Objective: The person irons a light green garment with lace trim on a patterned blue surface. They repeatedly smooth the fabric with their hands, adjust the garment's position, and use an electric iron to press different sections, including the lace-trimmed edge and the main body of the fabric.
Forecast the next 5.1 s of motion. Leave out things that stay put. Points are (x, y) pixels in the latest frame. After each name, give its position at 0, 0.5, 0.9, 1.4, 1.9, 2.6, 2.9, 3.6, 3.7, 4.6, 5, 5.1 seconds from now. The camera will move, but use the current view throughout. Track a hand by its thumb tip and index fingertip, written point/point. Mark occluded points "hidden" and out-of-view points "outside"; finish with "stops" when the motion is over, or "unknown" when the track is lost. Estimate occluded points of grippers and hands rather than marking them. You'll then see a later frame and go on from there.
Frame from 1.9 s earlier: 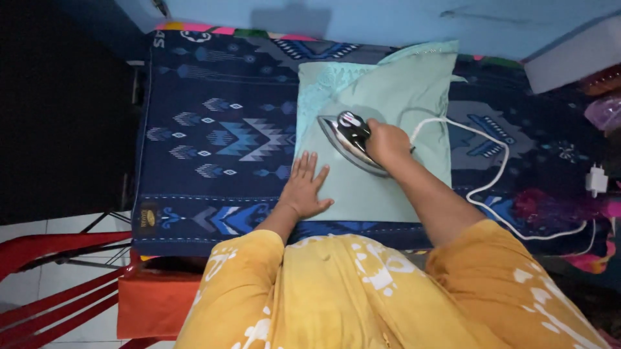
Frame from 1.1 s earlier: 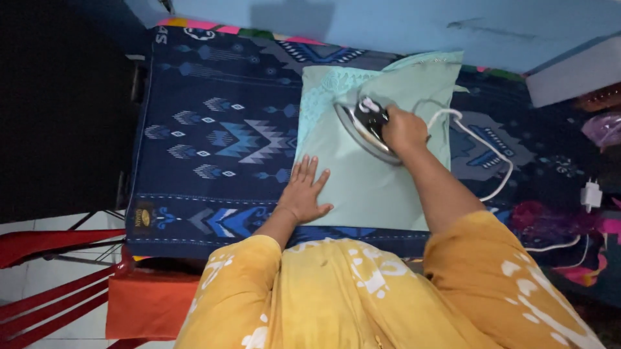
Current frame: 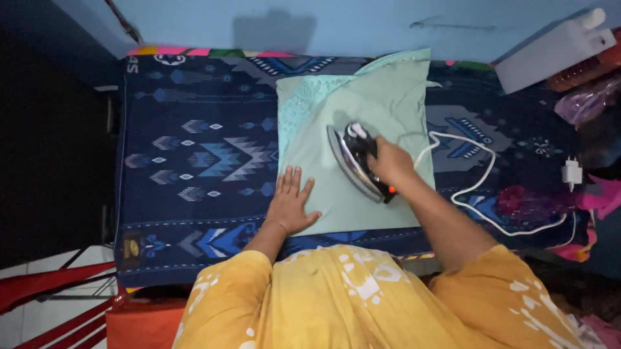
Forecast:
black and silver electric iron: (360, 160) (386, 127) (411, 137) (388, 182) (427, 177) (430, 199) (409, 220) (419, 168) (416, 156) (431, 150) (424, 130) (404, 123)
left hand: (322, 215)/(313, 179) (321, 214)/(312, 178) (321, 215)/(313, 178) (321, 216)/(313, 178) (321, 214)/(313, 178) (322, 216)/(313, 179) (322, 215)/(313, 179) (321, 197)/(316, 165) (326, 181)/(318, 151) (334, 145)/(327, 123) stops
right hand: (368, 159)/(376, 148) (400, 121)/(405, 118) (427, 133)/(431, 130) (401, 184)/(410, 176) (442, 174)/(447, 170) (441, 202)/(449, 190) (427, 226)/(428, 212) (425, 162)/(432, 159) (421, 149)/(430, 148) (441, 141)/(448, 145) (434, 123)/(445, 125) (413, 117)/(423, 116)

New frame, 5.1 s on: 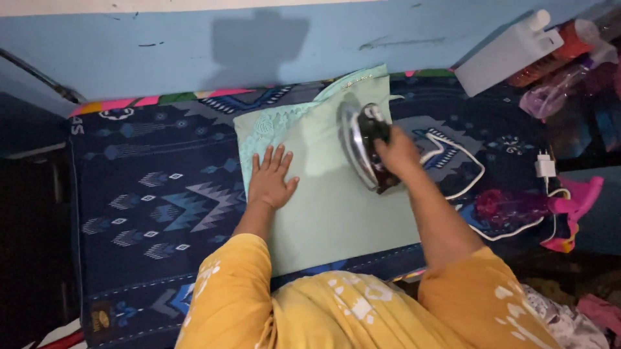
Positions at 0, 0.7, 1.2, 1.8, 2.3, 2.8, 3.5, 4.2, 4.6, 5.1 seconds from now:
black and silver electric iron: (369, 146) (365, 149) (380, 155) (395, 152) (399, 148) (401, 168) (334, 178) (328, 219) (306, 199) (318, 227)
left hand: (299, 177)/(290, 154) (300, 179)/(290, 154) (300, 178)/(290, 153) (303, 183)/(294, 157) (304, 182)/(295, 158) (268, 220)/(258, 201) (212, 266)/(185, 254) stops
right hand: (376, 140)/(388, 137) (374, 145)/(382, 137) (386, 150)/(396, 146) (401, 146)/(412, 147) (408, 140)/(417, 140) (411, 162)/(420, 158) (341, 174)/(349, 166) (332, 216)/(341, 204) (311, 194)/(319, 184) (324, 224)/(331, 212)

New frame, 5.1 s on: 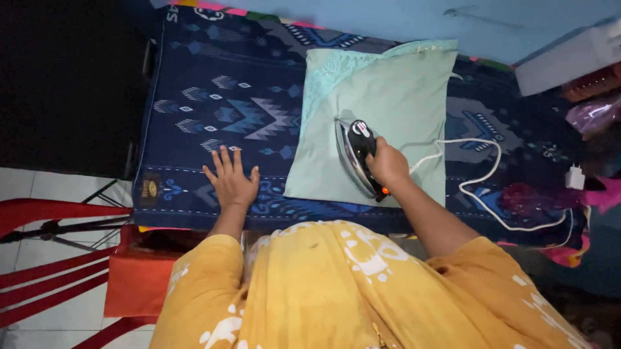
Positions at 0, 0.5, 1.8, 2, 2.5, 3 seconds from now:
black and silver electric iron: (362, 158) (352, 163) (334, 168) (338, 174) (345, 182) (347, 185)
left hand: (257, 169)/(236, 149) (256, 169)/(237, 150) (256, 169)/(238, 151) (262, 171)/(252, 167) (286, 193)/(281, 196) (283, 194)/(281, 196)
right hand: (369, 155)/(377, 148) (362, 160)/(370, 149) (343, 166)/(349, 155) (350, 177)/(356, 165) (356, 185)/(363, 174) (361, 190)/(365, 178)

